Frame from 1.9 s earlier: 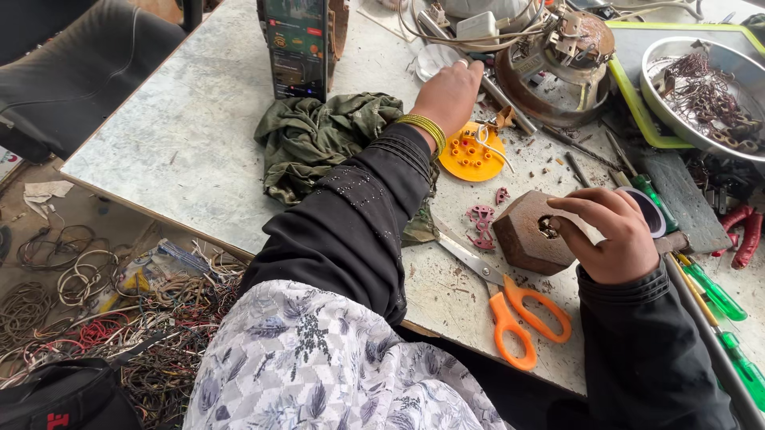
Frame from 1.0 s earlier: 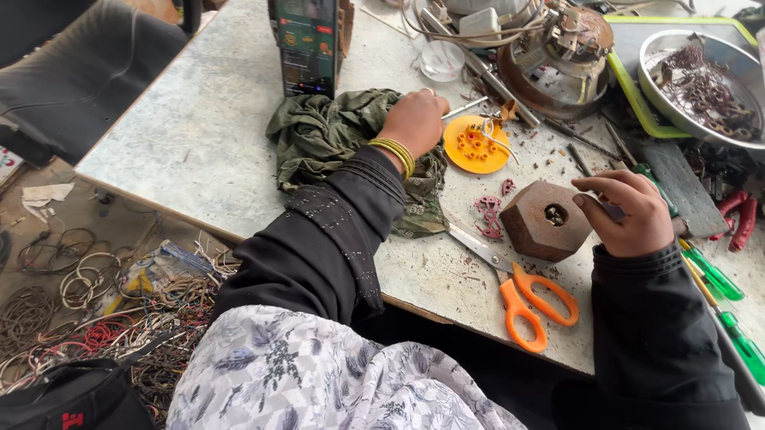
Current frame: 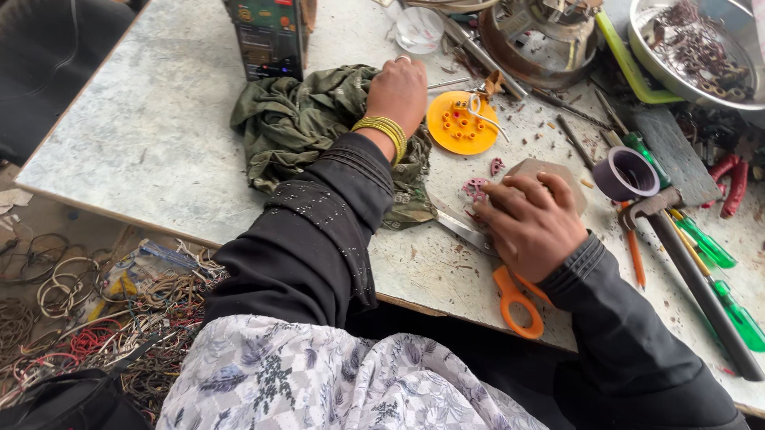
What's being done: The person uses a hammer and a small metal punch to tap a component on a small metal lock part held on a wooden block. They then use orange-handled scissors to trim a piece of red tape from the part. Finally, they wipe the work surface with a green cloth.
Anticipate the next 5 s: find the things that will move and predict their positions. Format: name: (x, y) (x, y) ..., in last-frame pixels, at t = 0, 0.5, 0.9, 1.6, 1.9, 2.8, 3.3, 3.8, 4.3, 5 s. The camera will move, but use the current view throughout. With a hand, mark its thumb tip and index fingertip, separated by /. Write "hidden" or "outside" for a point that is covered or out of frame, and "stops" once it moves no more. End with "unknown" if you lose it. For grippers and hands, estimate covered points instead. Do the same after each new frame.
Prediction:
thin metal punch: (446, 85) (453, 16) (546, 76) (577, 139) (581, 142) (584, 145) (578, 156) (577, 152) stops
small dark red perforated part: (476, 191) (501, 174) (517, 189) (533, 199) (538, 201) (549, 202) (545, 210) (536, 212) (526, 214) (526, 214)
claw hammer with black handle: (693, 275) (693, 275) (693, 275) (693, 275) (693, 275) (693, 275) (693, 275) (693, 275) (721, 270) outside
left hand: (412, 79)/(408, 71) (434, 41)/(432, 34) (529, 114)/(539, 94) (556, 164)/(567, 150) (557, 165)/(569, 151) (561, 169)/(574, 156) (562, 175)/(571, 163) (561, 172)/(568, 157) (551, 168)/(562, 160) (549, 168)/(563, 160)
right hand: (495, 229)/(476, 206) (507, 219)/(502, 202) (523, 210)/(526, 170) (613, 178)/(625, 161) (651, 176)/(662, 164) (689, 176)/(698, 171) (675, 184)/(684, 180) (654, 233)/(678, 221) (694, 229)/(709, 219) outside

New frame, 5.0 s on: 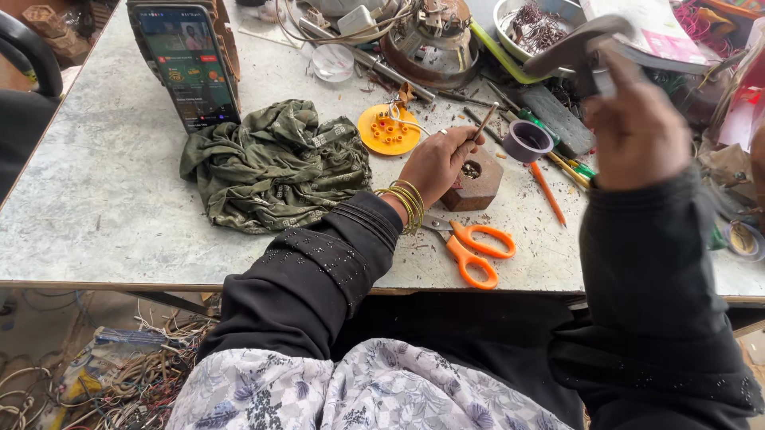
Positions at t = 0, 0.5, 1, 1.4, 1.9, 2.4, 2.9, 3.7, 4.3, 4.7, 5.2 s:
thin metal punch: (482, 125) (478, 124) (477, 122) (481, 122) (477, 118) (453, 115) (407, 110) (447, 85) stops
small dark red perforated part: (457, 184) (457, 184) (457, 184) (457, 184) (457, 184) (457, 184) (458, 167) (504, 105) (502, 115) (501, 113) (475, 138)
claw hammer with black handle: (610, 90) (652, 63) (620, 98) (610, 74) (563, 112) (620, 212) (620, 201) stops
left hand: (471, 145)/(479, 136) (472, 140)/(479, 137) (471, 139)/(477, 133) (471, 139)/(478, 134) (471, 138)/(477, 132) (465, 132)/(463, 128) (405, 115)/(394, 92) (470, 135)/(474, 134) (470, 135)/(473, 135) (464, 130)/(468, 138) (464, 147)/(464, 145)
right hand: (608, 88)/(611, 41) (659, 92)/(656, 43) (623, 105)/(632, 61) (607, 95)/(618, 52) (556, 115)/(556, 68) (589, 198)/(597, 183) (465, 207)/(465, 159) (525, 110)/(514, 108) (508, 139)/(495, 139) (501, 134)/(497, 122) (490, 179)/(478, 134)

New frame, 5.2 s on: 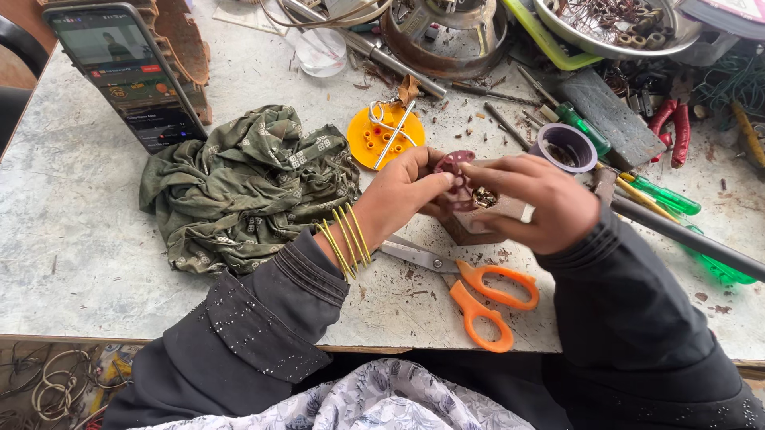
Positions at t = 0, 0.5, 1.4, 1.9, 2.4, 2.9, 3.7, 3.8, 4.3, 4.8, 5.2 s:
thin metal punch: (394, 135) (394, 135) (423, 131) (408, 95) (491, 125) (498, 128) (508, 133) (522, 131) (525, 140) (515, 140) (520, 145)
small dark red perforated part: (455, 179) (453, 192) stops
claw hammer with black handle: (672, 229) (672, 229) (701, 220) (675, 146) (617, 153) (595, 151) (607, 145) (608, 138) (634, 129) (651, 127) (650, 128)
left hand: (452, 176)/(456, 169) (437, 180)/(426, 163) (378, 135)/(382, 128) (391, 108)/(408, 93) (465, 147)/(475, 132) (454, 154)/(468, 145) (459, 152)/(469, 147) (464, 151)/(473, 147) (460, 154)/(468, 153) (454, 149)/(461, 147) (459, 149)/(463, 153)
right hand: (481, 223)/(465, 166) (580, 154)/(585, 138) (628, 207)/(631, 187) (633, 150)/(625, 125) (582, 153)/(575, 143) (565, 158)/(568, 127) (562, 137)/(576, 133) (565, 137)/(577, 114) (588, 115)/(613, 86) (611, 107)/(630, 82) (612, 110)/(633, 82)

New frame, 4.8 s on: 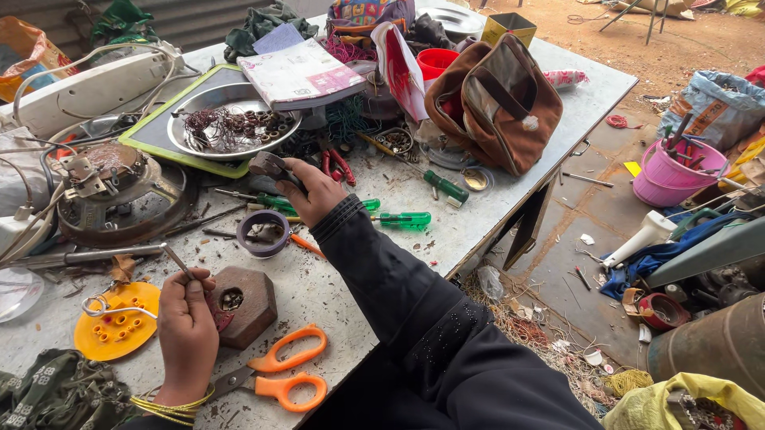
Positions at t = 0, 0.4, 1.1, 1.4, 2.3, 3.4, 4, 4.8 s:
claw hammer with black handle: (299, 186) (299, 187) (299, 187) (293, 188) (291, 192) (138, 275) (166, 223) (198, 165)
right hand: (281, 184)/(282, 164) (284, 185)/(284, 163) (288, 185)/(285, 165) (282, 189)/(281, 165) (287, 183)/(290, 179) (189, 235)/(169, 212) (262, 112)/(264, 132) (234, 162)/(235, 173)

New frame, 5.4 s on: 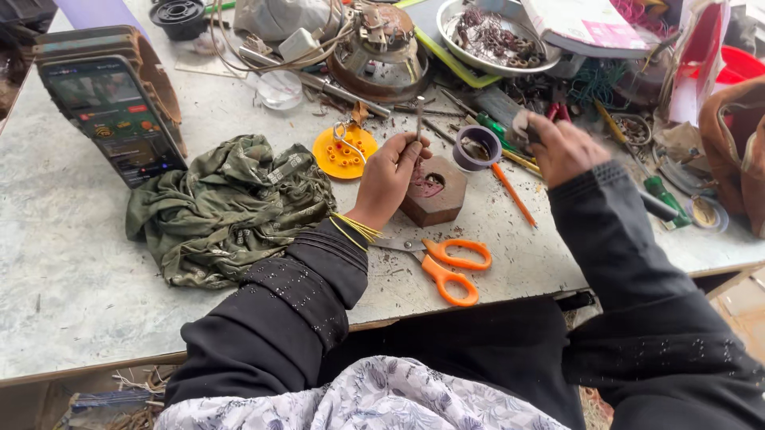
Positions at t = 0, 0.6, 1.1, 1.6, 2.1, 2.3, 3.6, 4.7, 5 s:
thin metal punch: (420, 124) (366, 120) (346, 115) (362, 188) stops
small dark red perforated part: (423, 184) (394, 155) (411, 157) (429, 143) (425, 148) (429, 153) (428, 165) (366, 132) (338, 124)
claw hammer with black handle: (586, 165) (565, 190) stops
orange-handled scissors: (418, 248) (418, 248) (418, 248) (418, 248) (418, 248) (418, 248) (418, 248) (426, 255) (494, 262)
left hand: (415, 144)/(422, 142) (379, 130)/(388, 125) (359, 119)/(359, 124) (376, 127)/(365, 104) (414, 145)/(414, 133) (410, 144)/(415, 132) (420, 151)/(427, 146) (381, 137)/(377, 124) (355, 117)/(354, 107)
right hand: (532, 148)/(535, 117) (479, 159)/(481, 132) (423, 161)/(412, 142) (436, 154)/(430, 133) (434, 161)/(434, 142) (435, 171)/(425, 147) (450, 152)/(442, 143) (464, 295)/(459, 269) (510, 278)/(490, 265)

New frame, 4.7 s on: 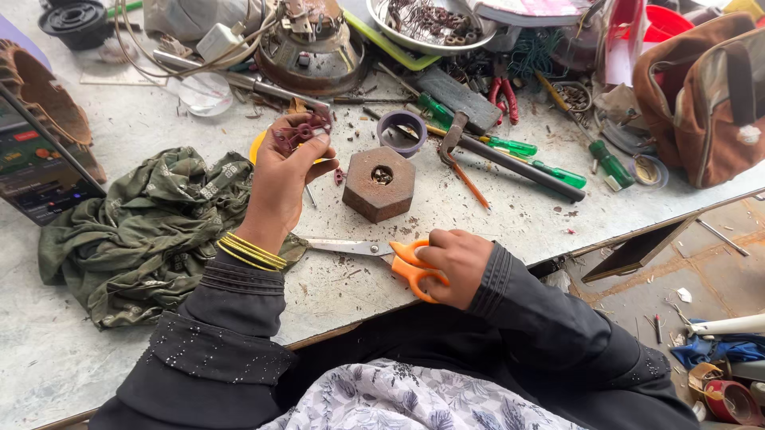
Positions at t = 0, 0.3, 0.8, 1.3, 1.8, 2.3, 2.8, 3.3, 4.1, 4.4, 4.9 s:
small dark red perforated part: (301, 133) (268, 127) (274, 99) (301, 104) (284, 109) (320, 120) (299, 119) (316, 129) (304, 123) (281, 134) (279, 122)
orange-handled scissors: (386, 252) (453, 249) (375, 128) (377, 138) (378, 143) (388, 140) (390, 139) (403, 133) (392, 137) (386, 146) (393, 137)
left hand: (320, 136)/(315, 123) (288, 118)/(287, 107) (289, 114)/(293, 95) (314, 127)/(317, 109) (309, 127)/(312, 114) (334, 142)/(342, 126) (327, 134)/(335, 123) (345, 140)/(353, 126) (331, 134)/(350, 133) (318, 137)/(341, 151) (313, 134)/(332, 148)
right hand: (430, 287)/(423, 260) (472, 264)/(452, 252) (377, 204)/(392, 150) (368, 220)/(394, 148) (373, 201)/(404, 166) (369, 210)/(398, 141) (374, 192)/(403, 150) (381, 176)/(406, 144) (374, 191)/(403, 159) (374, 188)/(407, 169) (371, 206)/(406, 150)

